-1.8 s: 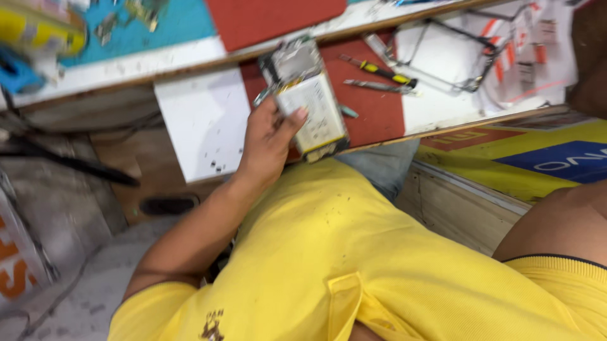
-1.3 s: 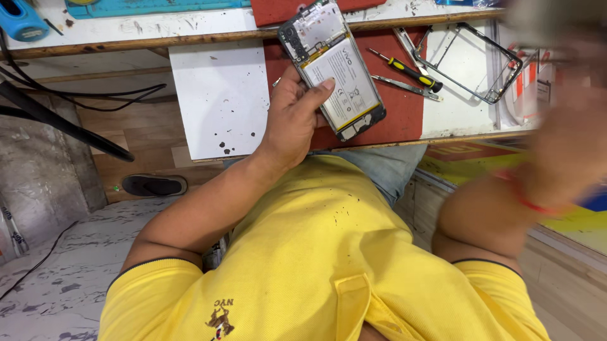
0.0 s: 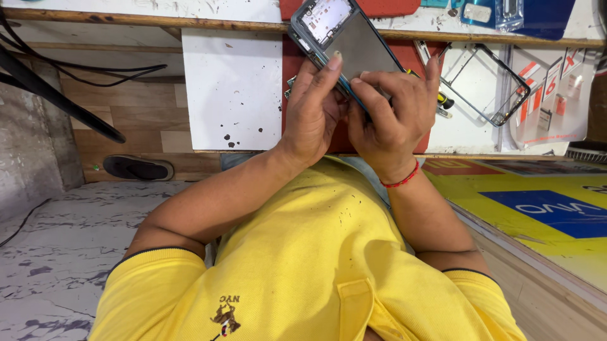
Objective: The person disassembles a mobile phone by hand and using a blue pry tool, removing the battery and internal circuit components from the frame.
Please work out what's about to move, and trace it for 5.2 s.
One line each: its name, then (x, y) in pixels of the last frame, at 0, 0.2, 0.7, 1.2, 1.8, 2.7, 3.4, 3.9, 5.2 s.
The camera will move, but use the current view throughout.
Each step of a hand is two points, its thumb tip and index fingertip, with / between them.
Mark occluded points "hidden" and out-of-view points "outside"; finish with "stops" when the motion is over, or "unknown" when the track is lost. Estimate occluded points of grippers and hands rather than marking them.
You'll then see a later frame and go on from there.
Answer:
blue-edged smartphone with loose black screen: (353, 49) (349, 49) (348, 48) (343, 58) (342, 59) (345, 75) (360, 150) stops
left hand: (328, 61)/(341, 52) (334, 65)/(342, 53) (334, 69)/(342, 55) (330, 64)/(337, 48) (327, 65)/(331, 43) (337, 83)/(347, 68) (355, 122)/(364, 115) (350, 105)/(356, 125) (357, 137)/(359, 123)
right hand: (360, 93)/(357, 84) (350, 99)/(346, 85) (343, 104)/(340, 91) (408, 96)/(414, 69) (393, 93)/(380, 81) (413, 101)/(392, 88) (398, 107)/(384, 111) (395, 106)/(382, 112) (397, 112)/(382, 115)

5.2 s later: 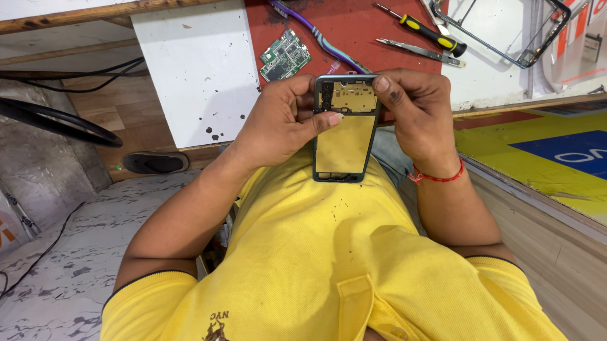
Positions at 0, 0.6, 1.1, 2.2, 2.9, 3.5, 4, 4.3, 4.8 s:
blue-edged smartphone with loose black screen: (345, 128) (337, 126) (319, 121) (327, 153) (314, 153) (341, 130) (336, 133) (325, 117) (326, 154)
left hand: (339, 118)/(341, 100) (323, 72)/(324, 94) (294, 91)/(295, 92) (301, 142)/(308, 138) (301, 140)/(298, 143) (329, 86)/(329, 105) (341, 94)/(336, 99) (302, 83)/(308, 92) (312, 139)/(318, 142)
right hand: (383, 81)/(367, 86) (363, 98)/(356, 106) (355, 134)/(354, 126) (384, 133)/(371, 139) (363, 139)/(351, 140) (374, 89)/(364, 100) (365, 92)/(354, 100) (341, 138)/(341, 127) (342, 150)/(347, 147)

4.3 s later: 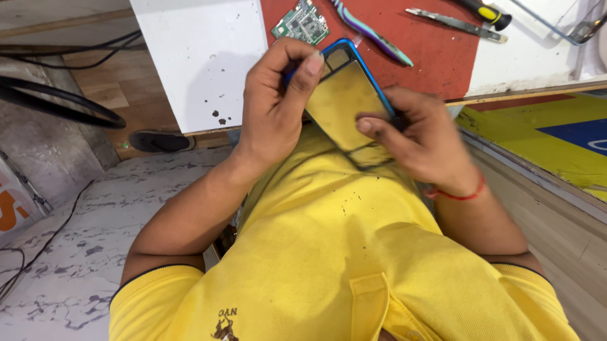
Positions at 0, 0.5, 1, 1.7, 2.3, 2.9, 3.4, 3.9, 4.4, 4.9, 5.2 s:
blue-edged smartphone with loose black screen: (343, 104) (342, 145) (342, 143) (352, 154) (360, 157) (372, 83) (359, 125) (368, 134) (373, 130) (387, 141) (403, 141)
left hand: (317, 66)/(324, 76) (327, 129)/(333, 131) (331, 139)/(332, 134) (335, 163)/(334, 148) (330, 184)/(340, 154) (369, 151)/(323, 55) (365, 129)/(387, 116) (333, 104)/(395, 108) (363, 169)/(365, 131) (376, 174)/(379, 157) (390, 175)/(384, 164)
right hand: (360, 128)/(360, 115) (360, 140)/(365, 137) (380, 138)/(372, 132) (383, 156)/(374, 143) (384, 156)/(377, 147) (374, 119)/(372, 84) (404, 101)/(426, 72) (412, 94)/(414, 86) (436, 119)/(418, 97) (430, 112)/(416, 76) (403, 106)/(393, 92)

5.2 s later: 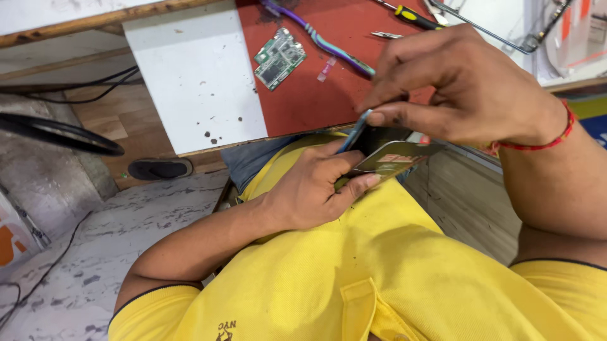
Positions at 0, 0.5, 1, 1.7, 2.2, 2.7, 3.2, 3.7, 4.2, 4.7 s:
blue-edged smartphone with loose black screen: (381, 150) (365, 140) (330, 132) (308, 106) (310, 117) (309, 116) (313, 116) (314, 127) (320, 128) (322, 130)
left hand: (374, 182)/(369, 172) (353, 171)/(360, 153) (334, 154)/(340, 141) (297, 131)/(308, 121) (296, 127)/(318, 110) (297, 127)/(321, 105) (300, 134)/(326, 118) (301, 138)/(324, 125) (312, 141)/(327, 128) (313, 153)/(325, 135)
right hand: (376, 118)/(366, 107) (383, 121)/(384, 118) (367, 148)/(356, 135) (363, 135)/(359, 122) (349, 137)/(359, 126) (352, 138)/(353, 119) (350, 143)/(359, 127) (361, 127)/(352, 129) (359, 130)/(354, 131) (361, 129)/(370, 130)

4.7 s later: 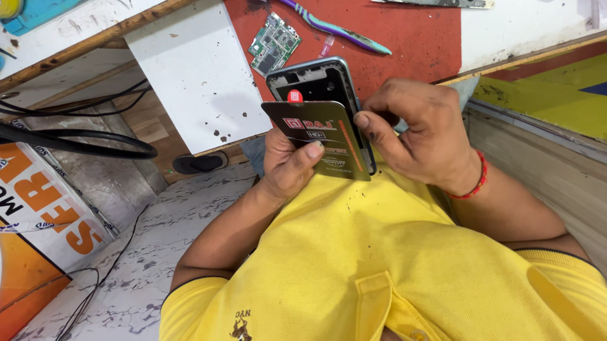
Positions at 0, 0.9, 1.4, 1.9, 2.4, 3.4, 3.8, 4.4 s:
blue-edged smartphone with loose black screen: (321, 123) (320, 123) (322, 125) (348, 119) (373, 123) (398, 100) (373, 117) (344, 139)
left hand: (315, 148)/(326, 127) (306, 136)/(321, 122) (310, 143)/(327, 133) (345, 138)/(356, 125) (329, 124)/(324, 109) (334, 154)/(334, 149) (332, 107)/(328, 105) (322, 89)/(314, 93)
right hand: (362, 117)/(372, 117) (367, 129)/(372, 110) (363, 134)/(366, 103) (401, 124)/(386, 81) (416, 105)/(390, 96) (453, 82)/(415, 70) (421, 98)/(393, 86) (382, 132)/(362, 119)

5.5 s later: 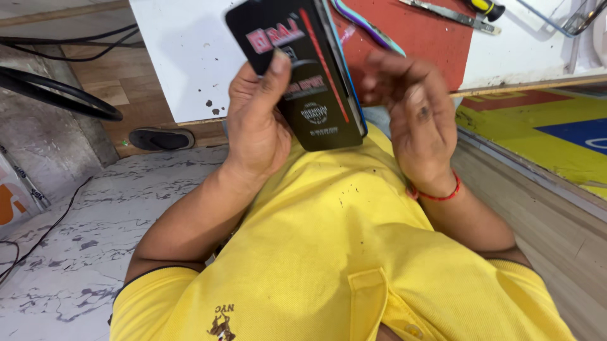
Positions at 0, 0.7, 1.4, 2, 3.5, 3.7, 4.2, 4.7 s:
blue-edged smartphone with loose black screen: (305, 71) (308, 33) (340, 22) (333, 37) (325, 105) (324, 99) (347, 111) (358, 113)
left hand: (282, 65)/(299, 65) (267, 30)/(289, 20) (333, 45)/(313, 6) (316, 26)/outside (321, 81)/(320, 53) (324, 78)/(317, 57) (346, 100)/(353, 83) (354, 108)/(333, 56)
right hand: (411, 97)/(387, 69) (368, 95)/(359, 84) (341, 99)/(408, 18) (362, 95)/(394, 56) (345, 144)/(358, 123) (347, 137)/(357, 113) (393, 90)/(401, 66) (388, 78)/(389, 73)

